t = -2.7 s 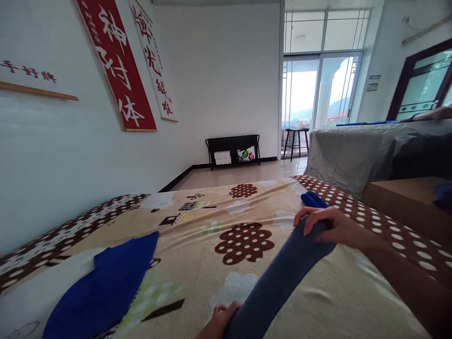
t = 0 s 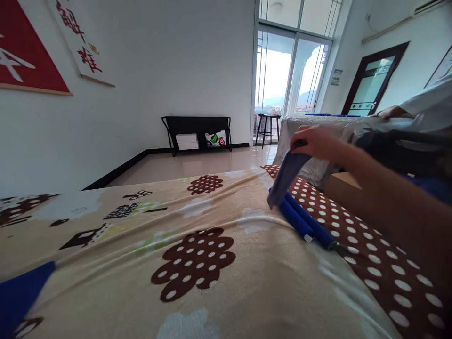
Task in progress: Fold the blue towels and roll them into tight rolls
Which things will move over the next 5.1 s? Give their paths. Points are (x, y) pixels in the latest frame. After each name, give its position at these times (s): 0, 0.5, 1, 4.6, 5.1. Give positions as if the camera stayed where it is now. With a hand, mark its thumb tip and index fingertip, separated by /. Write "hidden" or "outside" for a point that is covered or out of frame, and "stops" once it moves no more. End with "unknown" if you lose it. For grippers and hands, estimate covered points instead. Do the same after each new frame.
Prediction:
grey-blue rolled towel: (287, 176) (271, 208) (273, 213) stops
royal blue towel: (18, 296) (18, 296) (18, 296) (189, 311) (193, 332)
right hand: (294, 147)/(293, 147) (293, 239)/(283, 238) (294, 262)/(281, 252) (319, 304)/(295, 296) (335, 336)/(318, 337)

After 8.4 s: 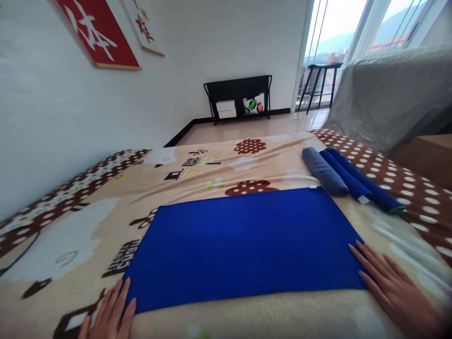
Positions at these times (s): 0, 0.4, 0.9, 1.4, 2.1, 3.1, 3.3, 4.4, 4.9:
left hand: (133, 307)/(125, 279) (134, 305)/(124, 278) (238, 262)/(241, 231) (242, 265)/(247, 236) (166, 261)/(166, 236) (170, 216)/(172, 205) (173, 245)/(176, 226) unknown
right hand: (363, 281)/(352, 253) (362, 280)/(352, 252) (262, 254)/(258, 228) (255, 258)/(249, 237) (320, 239)/(313, 215) (307, 202)/(303, 189) (320, 237)/(312, 217) (355, 283)/(346, 252) (350, 283)/(340, 251)

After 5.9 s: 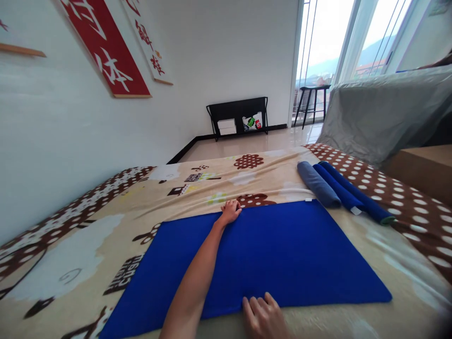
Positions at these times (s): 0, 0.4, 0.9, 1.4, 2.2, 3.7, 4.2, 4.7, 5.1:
royal blue towel: (244, 254) (237, 248) (235, 197) (237, 178) (238, 191) (258, 251) stops
left hand: (244, 207)/(241, 202) (212, 173)/(212, 173) (97, 128)/(83, 124) (121, 142)/(114, 127) (155, 147)/(149, 145) (238, 288)/(244, 270) (225, 308)/(228, 278) (229, 218)/(227, 207) (222, 216)/(223, 208)
right hand: (248, 304)/(243, 300) (300, 273)/(284, 264) (385, 68)/(372, 73) (325, 90)/(326, 90) (300, 125)/(305, 124) (291, 280)/(283, 266) (307, 284)/(301, 256) (267, 212)/(268, 200) (271, 211)/(272, 199)

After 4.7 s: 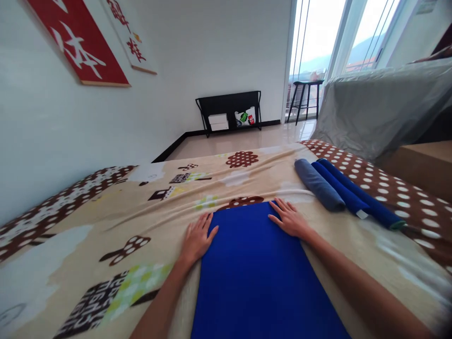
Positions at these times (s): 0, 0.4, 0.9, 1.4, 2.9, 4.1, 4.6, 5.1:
royal blue towel: (256, 273) (256, 273) (256, 273) (256, 273) (256, 273) (255, 263) stops
left hand: (220, 228)/(218, 214) (212, 225)/(213, 215) (215, 211)/(212, 208) (235, 216)/(232, 205) outside/(251, 333) outside/(193, 338) outside/(205, 333) outside/(240, 333)
right hand: (265, 219)/(264, 205) (269, 217)/(270, 203) (265, 215)/(263, 203) (249, 221)/(249, 207) outside (337, 312)/(329, 305) (337, 318)/(326, 306) (312, 321)/(304, 308)

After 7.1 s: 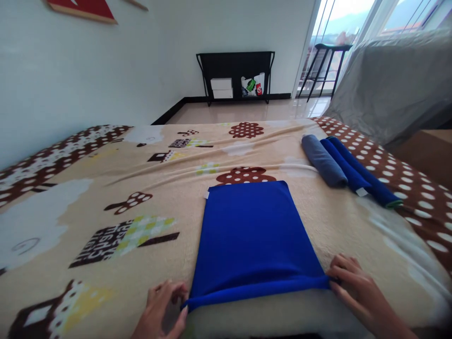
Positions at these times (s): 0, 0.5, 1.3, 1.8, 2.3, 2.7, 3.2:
royal blue towel: (254, 240) (254, 235) (254, 231) stops
left hand: (184, 304)/(187, 290) (234, 296)/(247, 282) (214, 286)/(221, 260) (208, 282)/(214, 256) (195, 289)/(208, 273) (200, 277)/(209, 264) (225, 276)/(234, 251)
right hand: (330, 281)/(327, 283) (285, 295)/(267, 281) (297, 280)/(293, 252) (302, 277)/(298, 246) (322, 276)/(309, 264) (317, 264)/(306, 254) (285, 269)/(277, 247)

